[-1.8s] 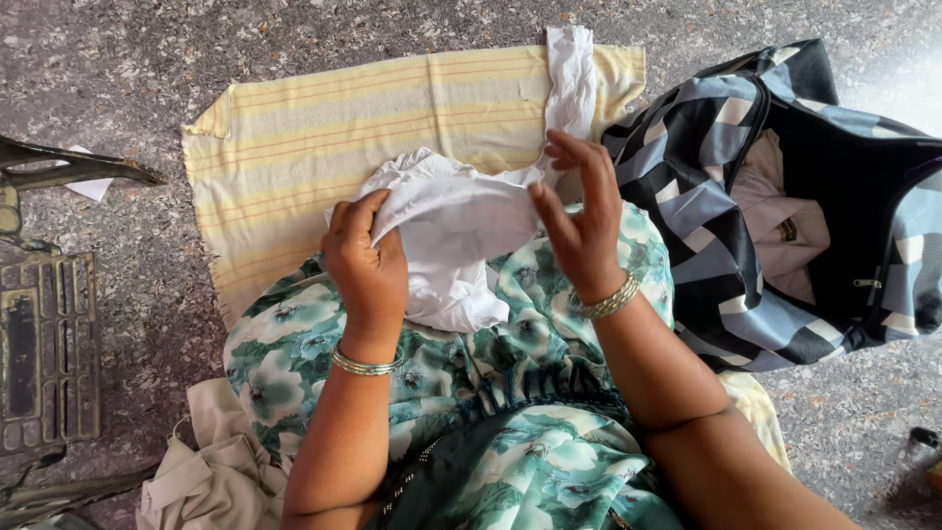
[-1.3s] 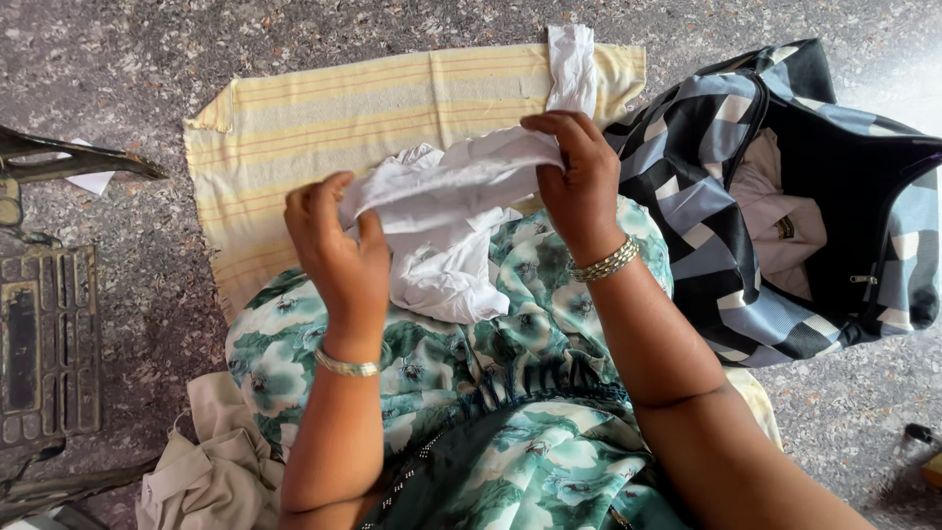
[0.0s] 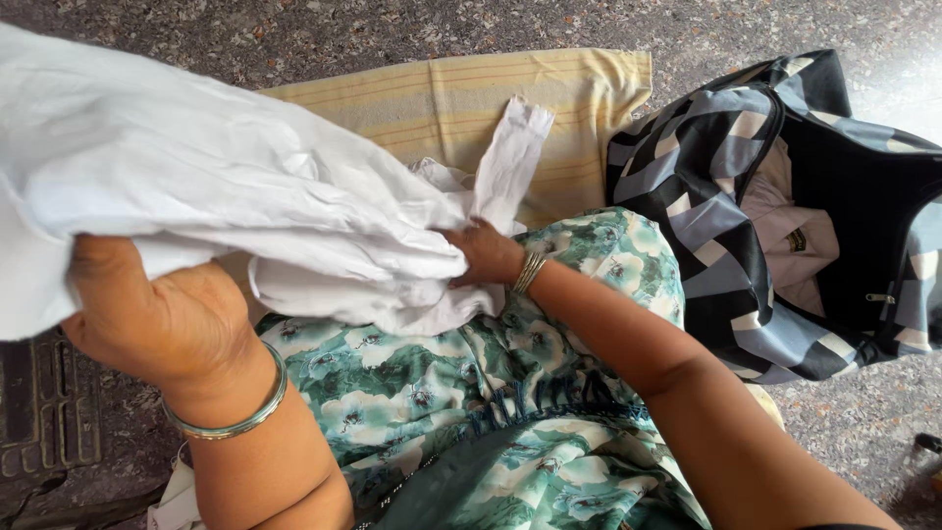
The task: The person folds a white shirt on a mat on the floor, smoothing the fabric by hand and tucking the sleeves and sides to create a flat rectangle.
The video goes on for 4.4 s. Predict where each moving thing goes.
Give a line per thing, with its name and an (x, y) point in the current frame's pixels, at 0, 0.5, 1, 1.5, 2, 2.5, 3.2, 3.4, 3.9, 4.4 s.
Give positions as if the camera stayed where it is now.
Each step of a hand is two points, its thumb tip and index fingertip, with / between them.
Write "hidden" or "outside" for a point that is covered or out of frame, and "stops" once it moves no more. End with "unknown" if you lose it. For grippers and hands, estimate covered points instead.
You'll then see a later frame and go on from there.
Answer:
white long-sleeved shirt: (280, 199) (393, 100) (425, 32) (422, 125) (420, 103) (455, 121) (473, 142) (460, 139) (417, 116) (409, 134)
right hand: (451, 287)/(441, 229) (573, 87)/(604, 39) (705, 114)/(731, 68) (593, 201)/(586, 175) (579, 244)/(572, 203) (483, 212)/(479, 201) (526, 258)/(511, 239) (517, 255)/(502, 239) (322, 219)/(314, 211) (383, 251)/(363, 205)

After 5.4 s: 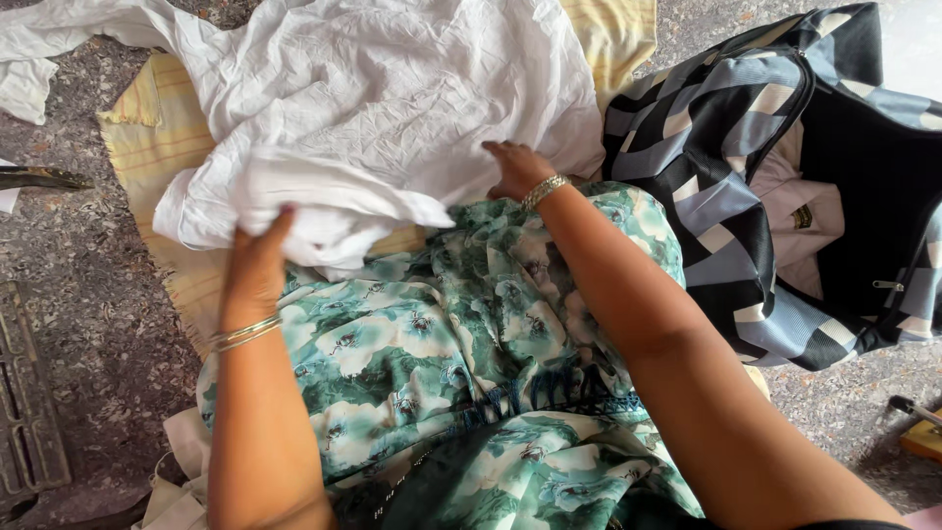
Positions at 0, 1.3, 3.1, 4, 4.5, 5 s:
white long-sleeved shirt: (390, 110) (381, 109) (412, 103) (391, 119) (406, 132) (401, 129)
left hand: (309, 216)/(303, 189) (318, 189)/(308, 176) (207, 162)/(205, 149) (304, 250)/(291, 243) (336, 289)/(326, 291) (333, 293)/(334, 273)
right hand: (486, 202)/(480, 143) (552, 127)/(567, 104) outside (639, 83)/(635, 70) (642, 143)/(633, 133) (670, 96)/(677, 89)

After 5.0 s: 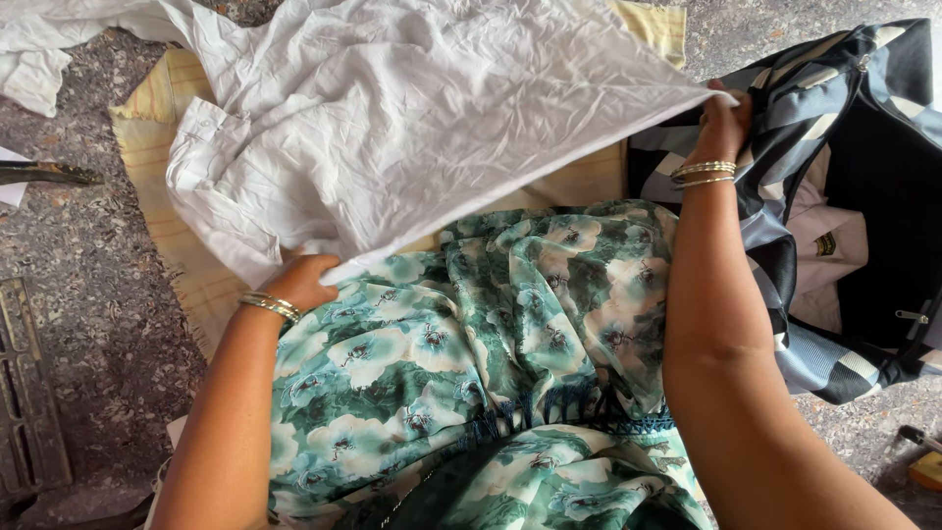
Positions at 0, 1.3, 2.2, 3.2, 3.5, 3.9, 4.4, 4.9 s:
white long-sleeved shirt: (412, 118) (409, 106) (413, 96) (404, 106) (409, 108) stops
left hand: (335, 289)/(336, 268) (273, 283)/(271, 267) (302, 215)/(285, 232) (246, 258)/(236, 253) (288, 218)/(256, 211) (395, 218)/(383, 180) (371, 166)/(352, 162) (321, 129)/(276, 100)
right hand: (703, 95)/(711, 88) (703, 83)/(700, 90) (660, 38)/(695, 32) (624, 96)/(637, 79) (608, 94)/(636, 64) (464, 165)/(488, 127) (524, 82)/(564, 47) (538, 45)/(569, 9)

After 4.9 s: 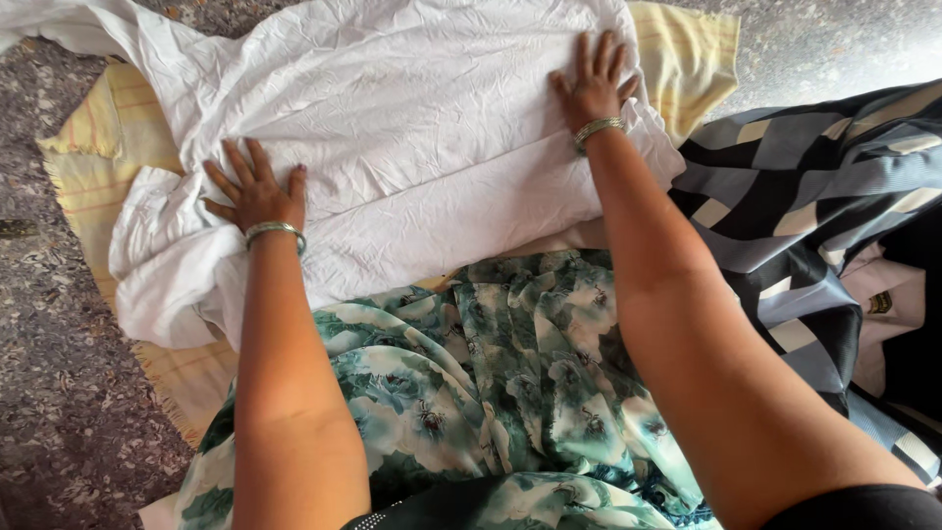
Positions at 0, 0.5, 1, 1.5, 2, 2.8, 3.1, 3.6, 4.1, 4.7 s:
white long-sleeved shirt: (412, 147) (393, 150) (380, 136) (391, 130) (385, 140) (384, 135) (389, 146) (401, 122) (365, 150) (335, 162)
left hand: (306, 171)/(253, 139) (206, 141)/(166, 138) (339, 159)/(285, 114) (300, 208)/(269, 160) (385, 195)/(350, 156) (353, 216)/(301, 212) (348, 219)/(304, 204) (376, 226)/(344, 213) (363, 223)/(316, 212) (361, 223)/(312, 213)
right hand: (548, 73)/(584, 31) (597, 24)/(618, 3) (502, 38)/(531, 2) (497, 134)/(535, 99) (423, 177)/(449, 131) (417, 189)/(446, 150) (451, 153)/(489, 119) (237, 226)/(206, 155) (198, 229)/(189, 210) (439, 38)/(359, 51)

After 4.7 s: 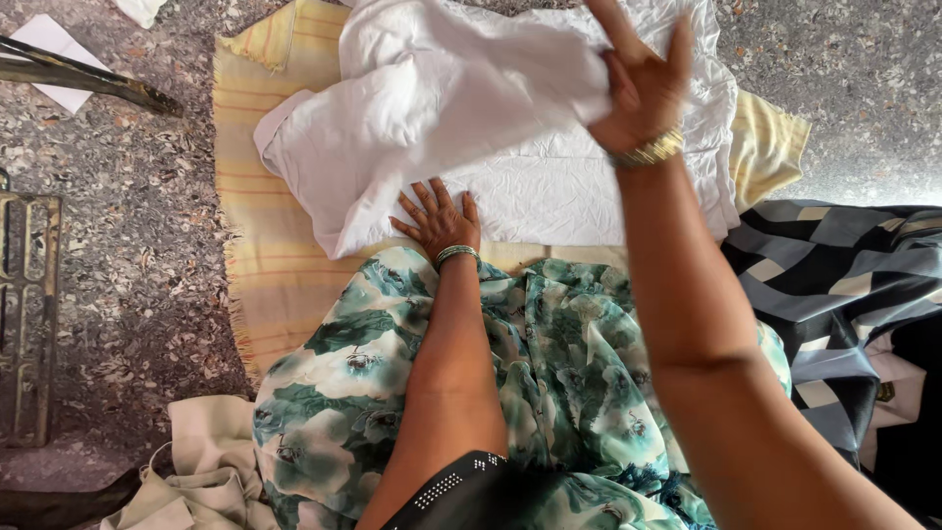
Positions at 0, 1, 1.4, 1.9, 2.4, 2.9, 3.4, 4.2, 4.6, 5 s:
white long-sleeved shirt: (493, 125) (491, 137) (488, 134) (505, 131) (510, 135) (499, 144) (505, 137) (516, 140) (512, 139) (513, 129)
left hand: (467, 192)/(425, 170) (406, 189)/(408, 182) (388, 197)/(403, 177) (384, 187)/(404, 162) (365, 180)/(391, 148) (341, 221)/(354, 207) (351, 202)/(339, 219) (435, 176)/(398, 143) (371, 168)/(315, 159) (487, 241)/(496, 191)
right hand: (680, 39)/(596, 30) (615, 116)/(611, 100) (743, 159)/(736, 148) (679, 160)/(719, 158) (752, 118)/(756, 127) (684, 188)/(706, 187) (694, 193)/(708, 176) (579, 181)/(626, 154) (595, 175)/(652, 152) (571, 242)/(570, 189)

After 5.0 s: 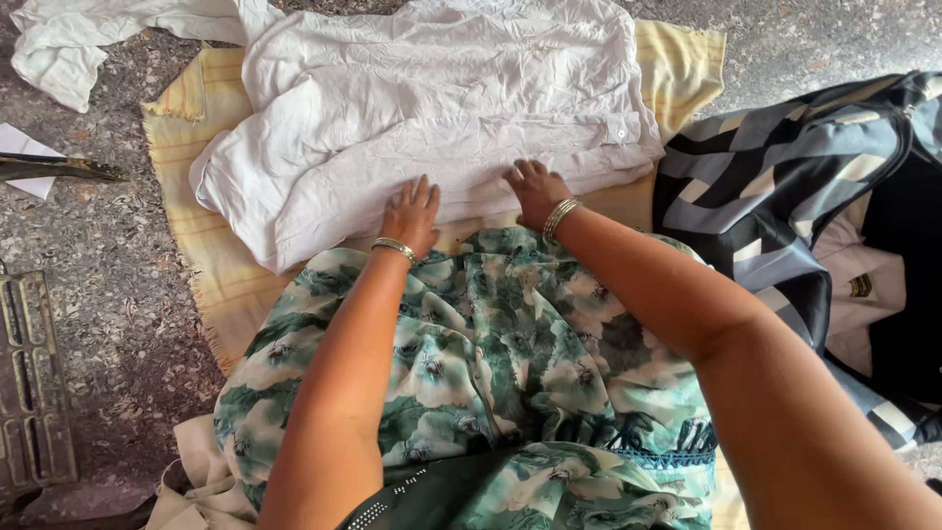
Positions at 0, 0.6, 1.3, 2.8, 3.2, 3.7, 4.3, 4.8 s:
white long-sleeved shirt: (434, 125) (438, 113) (442, 137) (429, 151) (423, 142) (423, 124) (438, 132) (442, 141)
left hand: (439, 235)/(435, 186) (353, 203)/(356, 178) (317, 259)/(327, 256) (180, 200)/(125, 206) (411, 214)/(401, 167) (406, 166)/(382, 122) (380, 30)/outside (422, 69)/(416, 61)
right hand: (519, 218)/(505, 168) (537, 184)/(512, 150) (606, 196)/(582, 178) (445, 202)/(450, 155) (450, 176)/(463, 129) (481, 130)/(499, 89) (481, 135)/(499, 96) (482, 141)/(500, 102)

